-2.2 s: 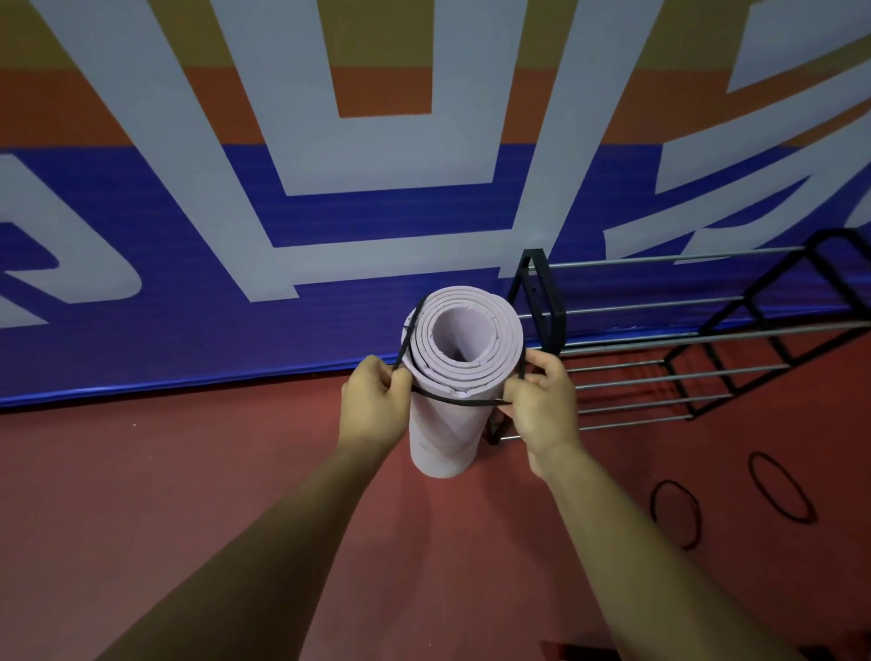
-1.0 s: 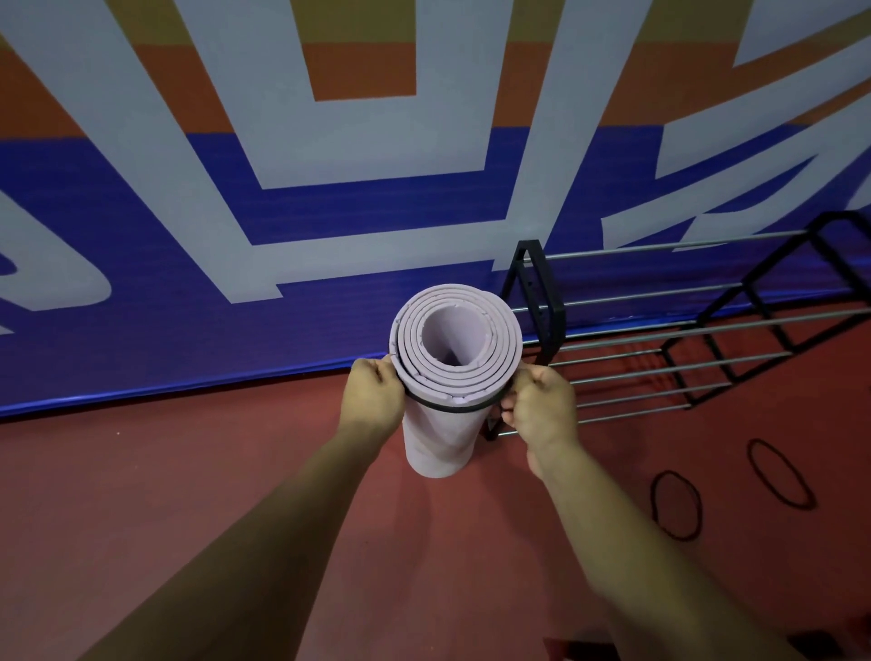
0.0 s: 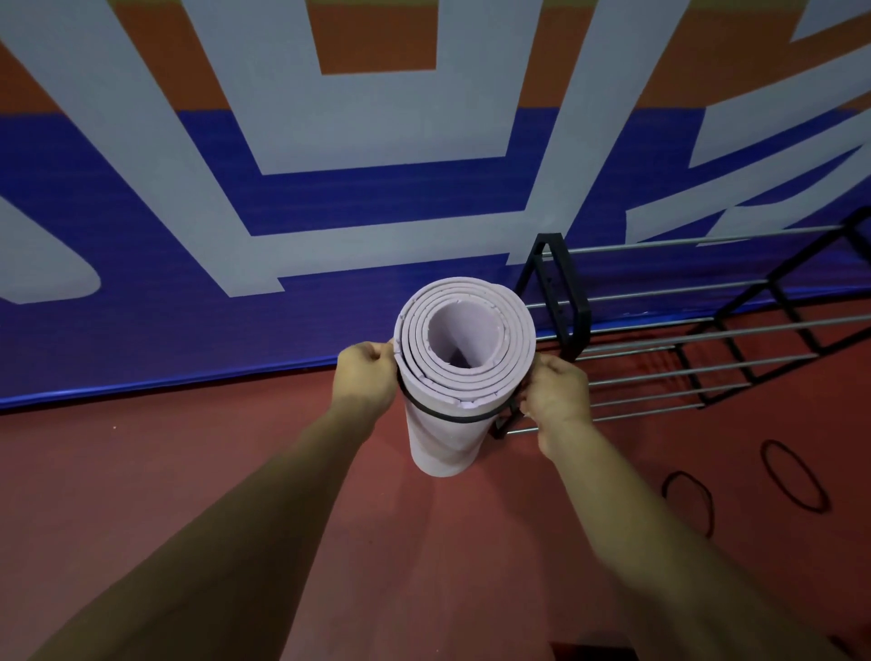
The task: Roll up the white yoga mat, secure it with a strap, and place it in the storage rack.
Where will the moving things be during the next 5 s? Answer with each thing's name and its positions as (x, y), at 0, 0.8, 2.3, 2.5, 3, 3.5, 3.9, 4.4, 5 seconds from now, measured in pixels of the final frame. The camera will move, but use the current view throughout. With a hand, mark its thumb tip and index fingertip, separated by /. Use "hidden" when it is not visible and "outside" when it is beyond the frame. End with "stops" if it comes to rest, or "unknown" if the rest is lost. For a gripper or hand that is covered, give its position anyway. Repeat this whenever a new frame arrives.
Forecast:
white yoga mat: (456, 383) (460, 403) (456, 388) (455, 389) (454, 385) (453, 377) (454, 382) stops
black elastic loop strap: (456, 417) (463, 444) (457, 426) (457, 429) (455, 424) (455, 419) (453, 431) (452, 433) (453, 438)
left hand: (391, 348)/(398, 370) (392, 391)/(403, 407) (400, 398)/(408, 421) (397, 401)/(405, 425) (388, 383)/(400, 402) (387, 359)/(402, 373) (388, 377)/(412, 386) (392, 370)/(405, 380) (387, 378)/(403, 381)
right hand: (523, 359)/(517, 369) (529, 397)/(514, 404) (513, 401)/(494, 408) (511, 407)/(494, 414) (513, 392)/(494, 401) (525, 367)/(511, 361) (509, 375)/(497, 365) (503, 370)/(500, 367) (506, 379)/(500, 385)

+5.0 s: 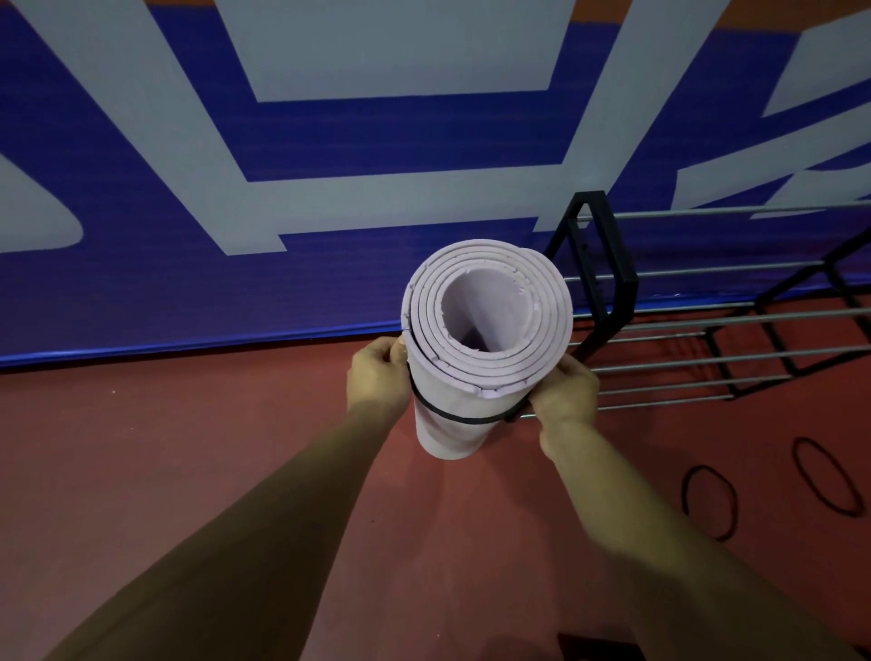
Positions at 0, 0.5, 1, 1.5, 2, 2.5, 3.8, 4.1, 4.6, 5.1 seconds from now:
left hand: (397, 350)/(415, 355) (403, 371)/(413, 343) (404, 374)/(413, 350) (409, 384)/(406, 347) (402, 362)/(412, 321) (386, 364)/(397, 336) (379, 344)/(432, 339) (377, 362)/(407, 345) (405, 392)/(400, 356) (396, 322)/(421, 301)
right hand: (531, 357)/(525, 363) (533, 374)/(525, 353) (529, 384)/(513, 364) (526, 386)/(520, 358) (553, 350)/(518, 338) (544, 355)/(512, 348) (557, 342)/(512, 342) (552, 358)/(514, 346) (548, 375)/(511, 359) (562, 323)/(525, 302)

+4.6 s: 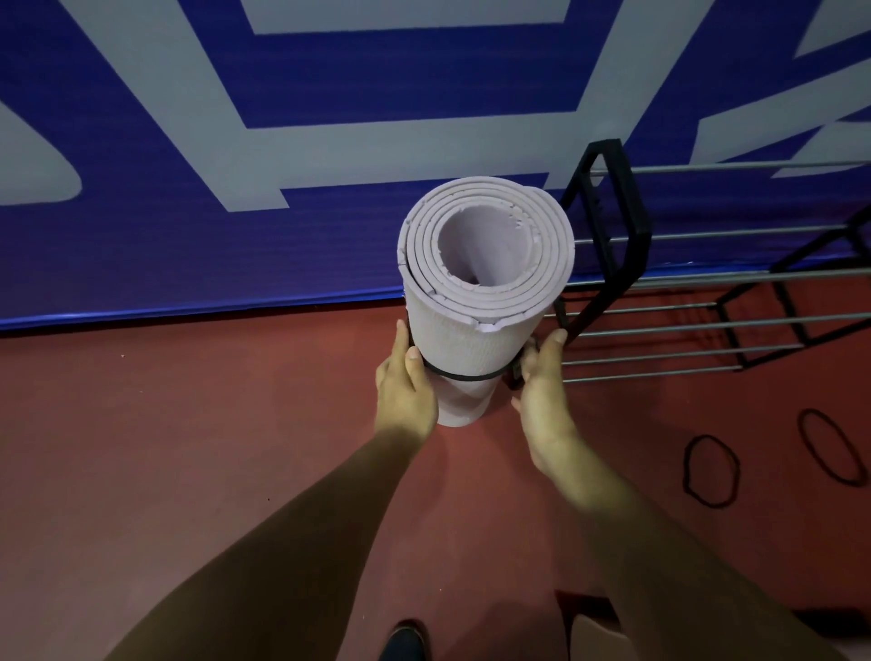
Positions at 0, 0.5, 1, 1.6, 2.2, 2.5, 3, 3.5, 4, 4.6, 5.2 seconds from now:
white yoga mat: (476, 316) (474, 322) (477, 315) (566, 197) outside outside hidden outside (857, 50) (706, 195) (655, 233)
black elastic loop strap: (470, 377) (470, 379) (477, 374) (620, 255) hidden hidden hidden hidden outside (808, 206) (713, 256)
left hand: (409, 347)/(404, 313) (400, 268)/(426, 253) (387, 227)/(423, 216) outside unknown
right hand: (555, 331)/(518, 317) (572, 268)/(534, 249) (629, 219)/(556, 214) unknown

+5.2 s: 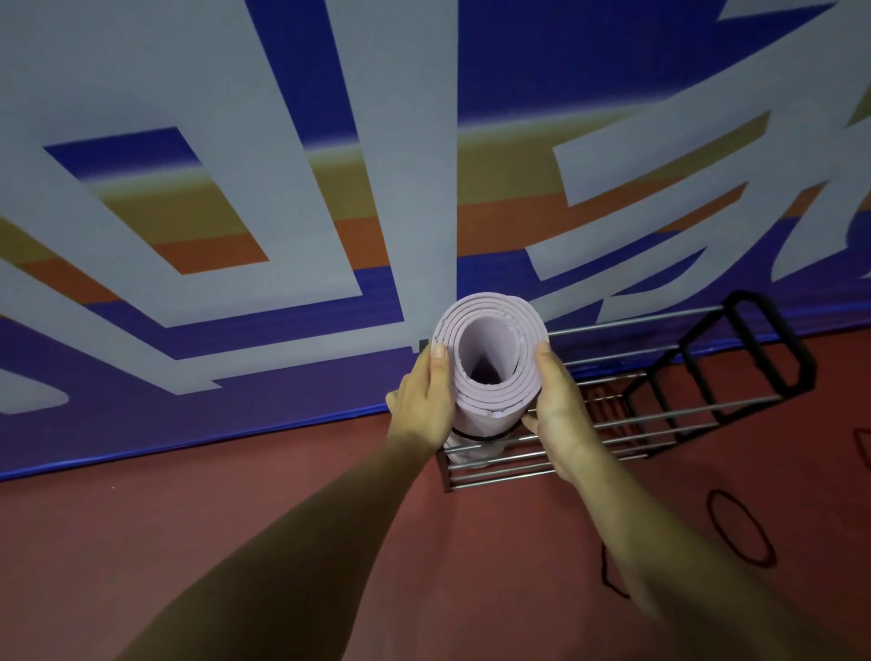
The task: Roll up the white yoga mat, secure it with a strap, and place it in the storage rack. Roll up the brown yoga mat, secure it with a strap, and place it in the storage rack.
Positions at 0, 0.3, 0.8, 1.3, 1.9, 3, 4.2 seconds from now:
left hand: (431, 347)/(449, 339) (439, 372)/(454, 373) (451, 380)/(427, 351) (503, 408)/(493, 368) outside/(489, 552) unknown
right hand: (538, 342)/(513, 336) (529, 365)/(524, 352) (546, 372)/(565, 358) (556, 396)/(577, 356) outside/(605, 584) unknown

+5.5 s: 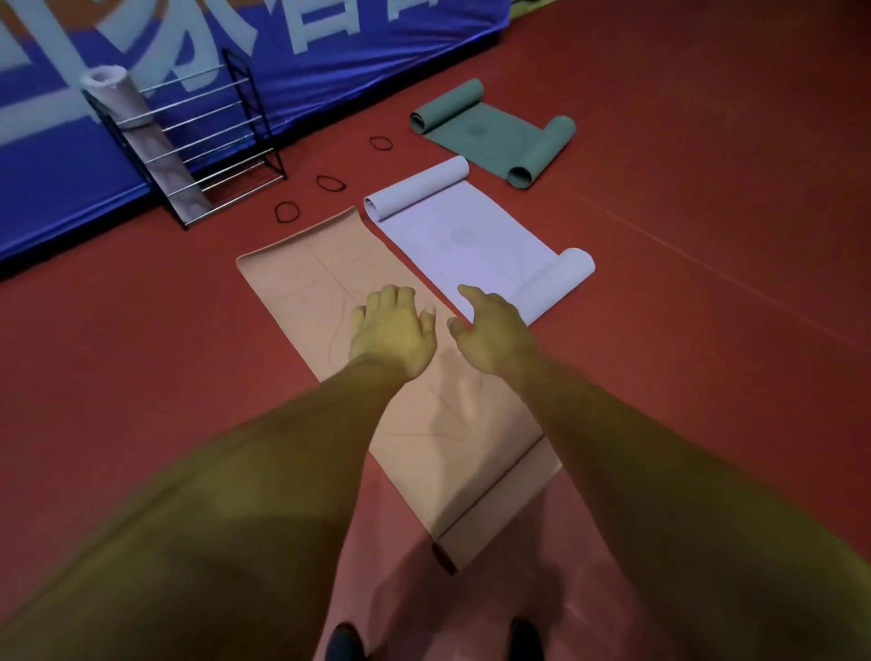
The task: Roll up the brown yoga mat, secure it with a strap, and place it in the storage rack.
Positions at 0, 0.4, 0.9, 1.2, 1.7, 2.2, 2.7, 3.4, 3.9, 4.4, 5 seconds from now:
brown yoga mat: (408, 386) (408, 386) (408, 386) (408, 386) (408, 386) (408, 386) (473, 413) (486, 432) (493, 443) (519, 462) (535, 485)
left hand: (425, 306)/(409, 298) (542, 333)/(515, 322) (526, 323)/(503, 319) (534, 331)/(511, 327) (558, 366)/(535, 362) (512, 448)/(497, 447) (505, 478)/(495, 475) (527, 513)/(518, 511) (536, 514)/(527, 518) (564, 544)/(548, 540) (580, 555)/(568, 556)
right hand: (452, 317)/(463, 284) (558, 346)/(554, 314) (547, 329)/(542, 306) (560, 332)/(551, 309) (578, 368)/(565, 350) (527, 444)/(516, 432) (519, 475)/(510, 468) (544, 504)/(537, 490) (560, 514)/(552, 501) (574, 534)/(568, 523) (595, 557)/(590, 544)

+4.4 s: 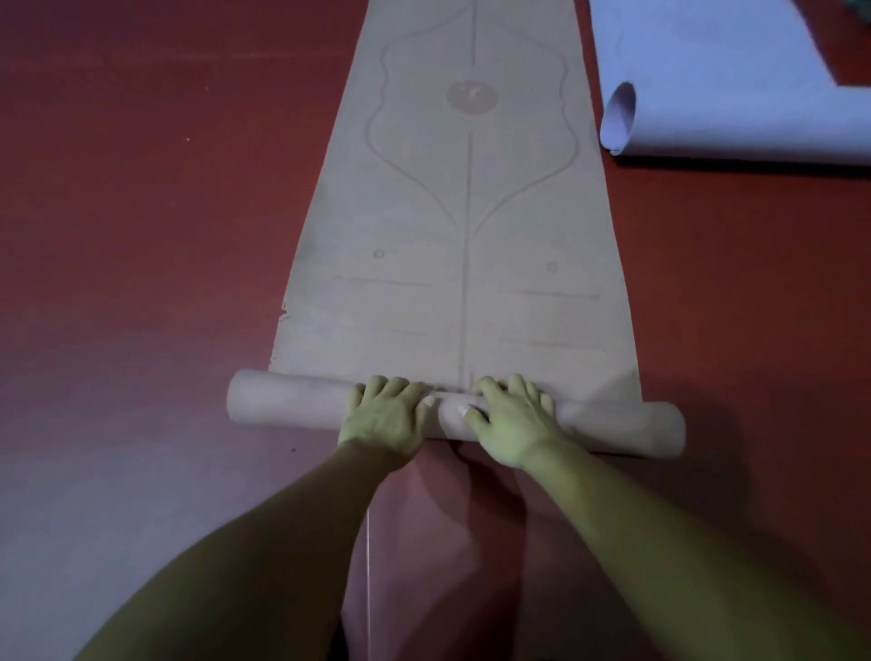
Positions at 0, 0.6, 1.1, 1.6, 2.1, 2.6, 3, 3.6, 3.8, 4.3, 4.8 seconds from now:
brown yoga mat: (467, 198) (456, 244) (462, 268) (467, 263) (463, 263) (461, 259) (458, 251) (453, 240) (465, 234) (481, 220) (474, 210)
left hand: (429, 398)/(421, 390) (443, 448)/(428, 439) (438, 486)/(423, 464) (435, 470)/(415, 464) (436, 445)/(416, 444) (439, 445)/(426, 433) unknown
right hand: (465, 409)/(477, 398) (465, 476)/(479, 456) (465, 491)/(473, 478) (464, 476)/(475, 469) (459, 473)/(467, 459) (454, 450)/(462, 439) unknown

